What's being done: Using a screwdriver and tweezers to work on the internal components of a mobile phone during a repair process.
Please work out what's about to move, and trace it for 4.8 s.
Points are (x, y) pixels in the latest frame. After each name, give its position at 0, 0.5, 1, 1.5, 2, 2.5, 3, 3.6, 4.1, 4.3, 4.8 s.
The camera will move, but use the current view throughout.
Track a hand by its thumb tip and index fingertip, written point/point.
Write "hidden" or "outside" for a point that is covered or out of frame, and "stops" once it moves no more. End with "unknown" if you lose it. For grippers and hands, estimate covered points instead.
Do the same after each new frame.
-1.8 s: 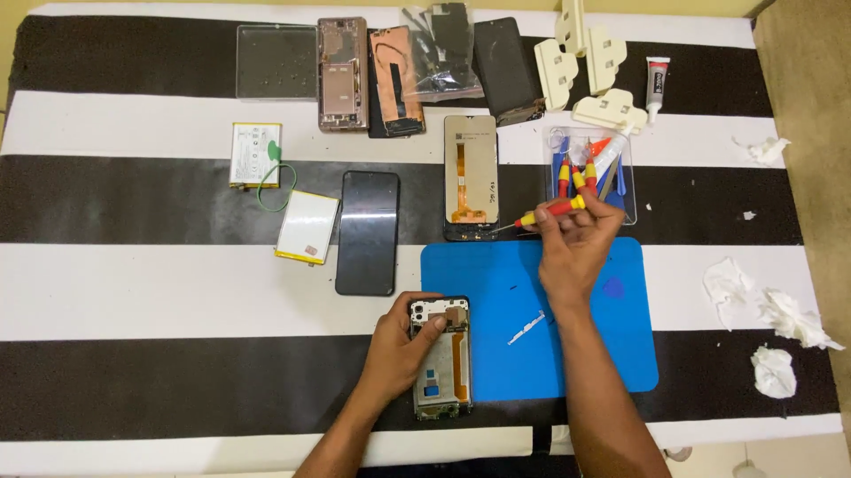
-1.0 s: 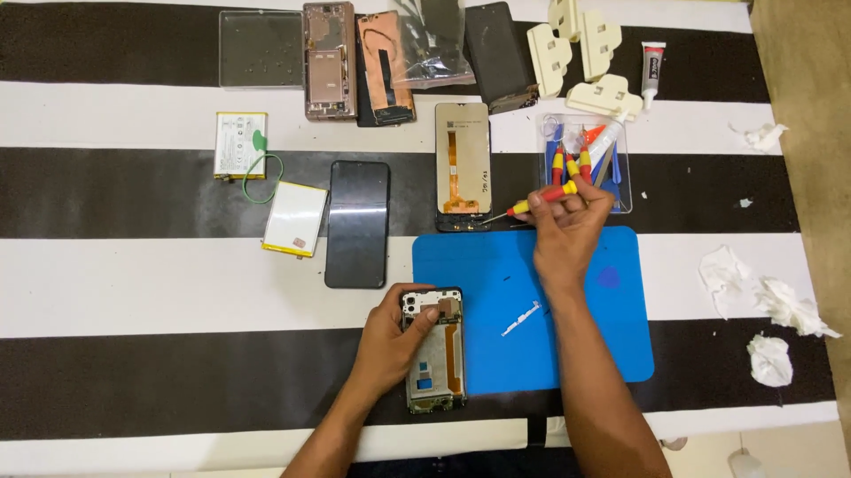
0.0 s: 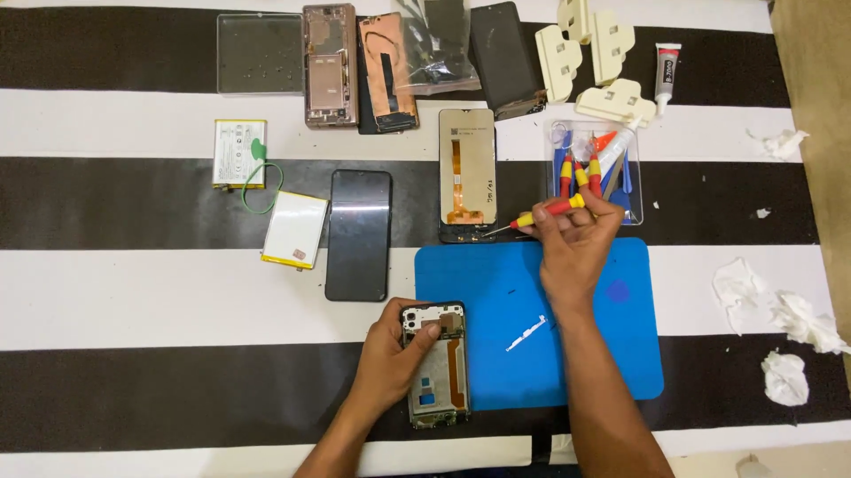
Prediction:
red and yellow screwdriver: (543, 214) (542, 212) (541, 213) (537, 215) (536, 215) (534, 215) (533, 217) (539, 219) (546, 219) (563, 233) (491, 290)
right hand: (540, 212)/(580, 197) (542, 211)/(581, 195) (539, 212)/(577, 197) (536, 214)/(575, 200) (534, 215)/(573, 200) (530, 216)/(570, 201) (531, 216)/(570, 201) (537, 216)/(580, 199) (544, 217)/(588, 198) (561, 232)/(609, 200) (567, 298)/(587, 268)

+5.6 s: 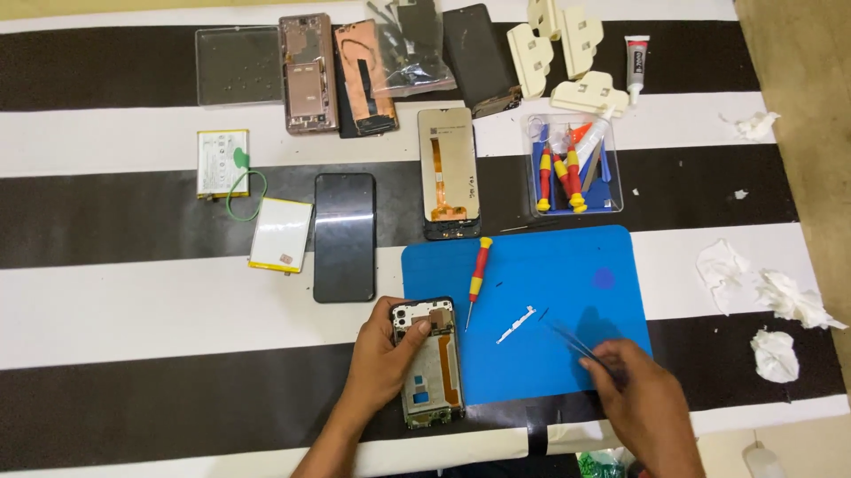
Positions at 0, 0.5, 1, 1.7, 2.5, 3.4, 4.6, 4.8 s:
opened phone chassis with orange flex cable: (428, 362) (428, 364) (427, 366) (430, 318) stops
metal tweezers: (585, 351) (606, 355) (609, 313) (595, 305) (593, 301) (503, 257) stops
small silver camera cover plate: (416, 312) (416, 313) (411, 309) (417, 267) stops
left hand: (427, 322)/(422, 305) (427, 322)/(421, 306) (424, 315)/(419, 300) (427, 275)/(423, 261) (428, 273)/(423, 261) (435, 272)/(426, 270) stops
right hand: (585, 366)/(594, 356) (575, 353)/(577, 342) (575, 321)/(580, 310) (560, 317)/(572, 303) (562, 316)/(572, 301) (483, 273)/(481, 258) stops

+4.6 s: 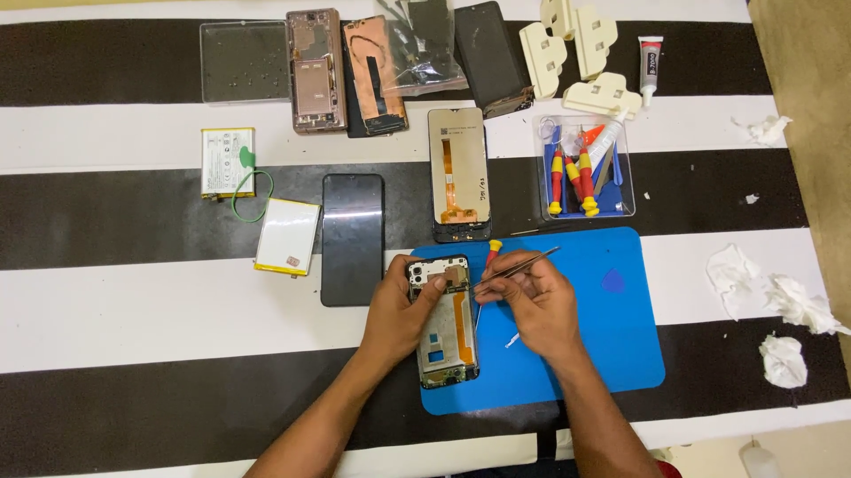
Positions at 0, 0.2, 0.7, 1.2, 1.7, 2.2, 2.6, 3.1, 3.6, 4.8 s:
opened phone chassis with orange flex cable: (443, 321) (443, 321) (444, 321) (443, 323) (439, 319) (436, 314) (451, 315) (425, 325) (410, 302) (435, 326)
metal tweezers: (519, 267) (519, 267) (519, 270) (521, 272) (527, 271) (513, 285) (496, 284) (509, 289) (509, 281) (596, 261)
small silver camera cover plate: (431, 270) (431, 269) (430, 269) (431, 271) (425, 272) (442, 313) (458, 350) (481, 405) stops
left hand: (448, 277)/(436, 276) (447, 276)/(436, 277) (447, 277)/(434, 276) (446, 280)/(437, 278) (434, 280)/(426, 276) (439, 329)/(426, 305) (510, 358)/(499, 356) (427, 338)/(418, 311) (385, 266)/(375, 260) (428, 282)/(422, 279)
right hand: (492, 278)/(491, 267) (492, 280)/(492, 269) (495, 279)/(494, 270) (492, 282)/(494, 274) (499, 287)/(504, 267) (490, 301)/(493, 280) (486, 294)/(482, 296) (499, 284)/(491, 291) (494, 283)/(490, 278) (588, 256)/(586, 242)

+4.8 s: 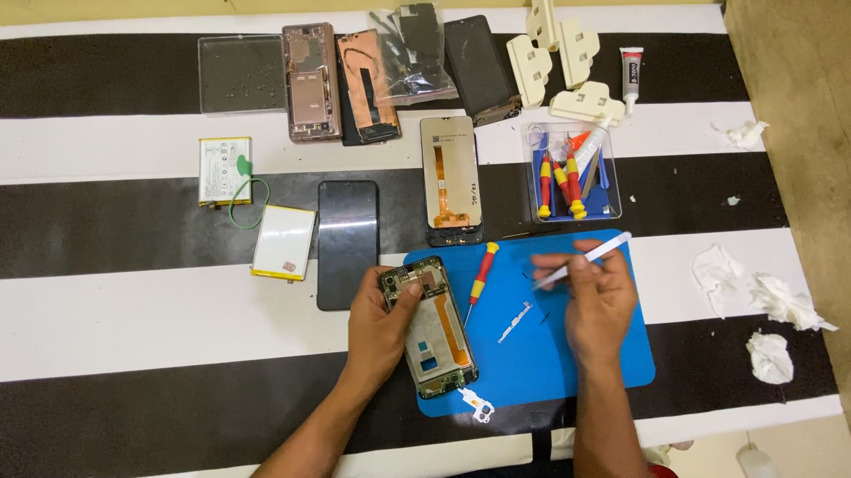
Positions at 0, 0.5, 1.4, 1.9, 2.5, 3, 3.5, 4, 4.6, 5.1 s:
opened phone chassis with orange flex cable: (429, 327) (429, 327) (443, 356) (442, 348) (438, 351) stops
metal tweezers: (584, 260) (515, 275) (525, 283) stops
small silver camera cover plate: (476, 405) (476, 405) (491, 316) (461, 268) (442, 285) (442, 290) (438, 296) stops
left hand: (422, 283)/(416, 281) (424, 281)/(421, 280) (449, 307)/(444, 298) (452, 294)/(448, 292) (455, 308)/(452, 302) (451, 311)/(449, 305) (449, 310)/(446, 304) (451, 311)/(448, 307) (448, 311)/(446, 305) (446, 300)/(448, 302)
right hand: (577, 256)/(575, 243) (506, 302)/(521, 283) (498, 334)/(492, 326) (475, 285)/(458, 281) (456, 287)/(437, 267) (456, 289)/(432, 278) (454, 290)/(432, 283) (450, 290)/(431, 285) (447, 290)/(436, 281) (450, 290)/(442, 280)

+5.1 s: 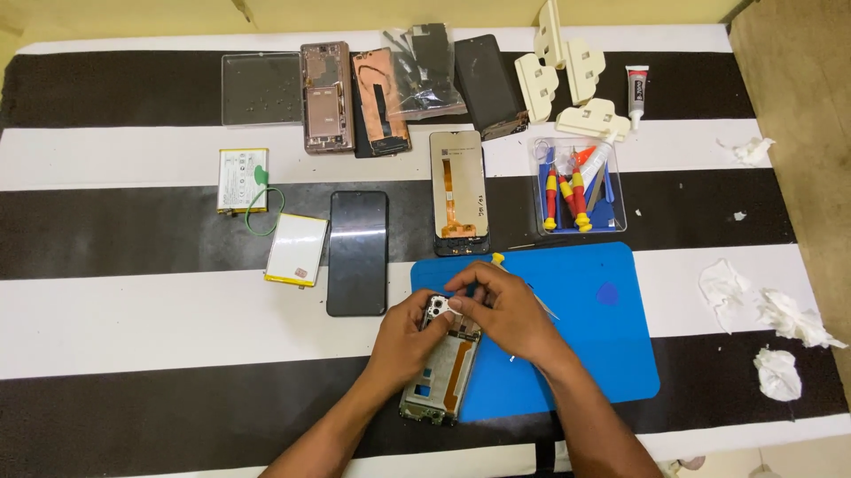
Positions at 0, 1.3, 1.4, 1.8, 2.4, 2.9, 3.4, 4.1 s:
small silver camera cover plate: (443, 308) (441, 309) (440, 309) (441, 305) (437, 299) (433, 294) stops
left hand: (452, 308)/(454, 311) (455, 305)/(448, 316) (451, 305)/(444, 317) (451, 301)/(445, 311) (443, 297)/(443, 295) (439, 296)/(441, 289) stops
right hand: (457, 299)/(448, 289) (463, 303)/(457, 301) (460, 304)/(454, 302) (473, 300)/(467, 301) (463, 309)/(457, 291) (457, 308)/(454, 291) (457, 309)/(450, 283) (452, 323)/(440, 274)

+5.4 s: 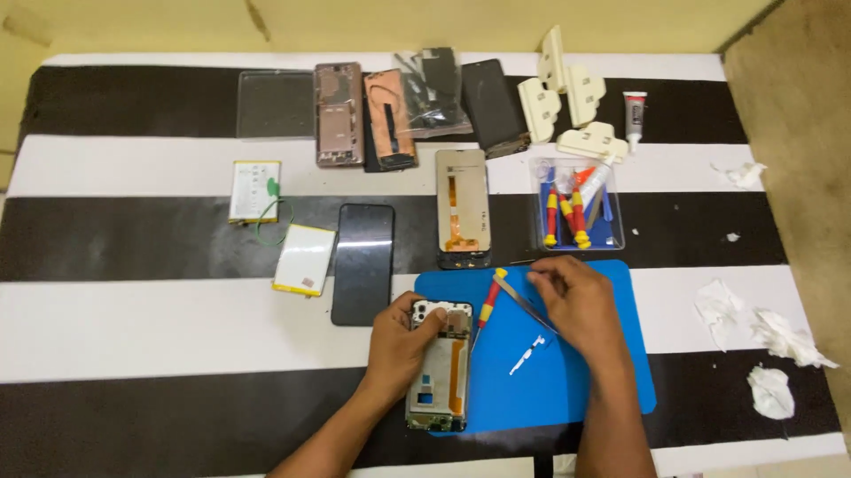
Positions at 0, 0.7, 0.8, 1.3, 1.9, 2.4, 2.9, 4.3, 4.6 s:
metal tweezers: (527, 305) (521, 298) (515, 298) (518, 245) (505, 246) (504, 246) (502, 246) (507, 245) (506, 256)
right hand: (530, 278)/(531, 268) (517, 314)/(521, 300) (514, 309)/(519, 308) (507, 244)/(501, 239) (486, 247)/(491, 243) (482, 248)/(490, 241) (482, 247)/(489, 239) (487, 246)/(494, 239) (489, 259)/(493, 252)

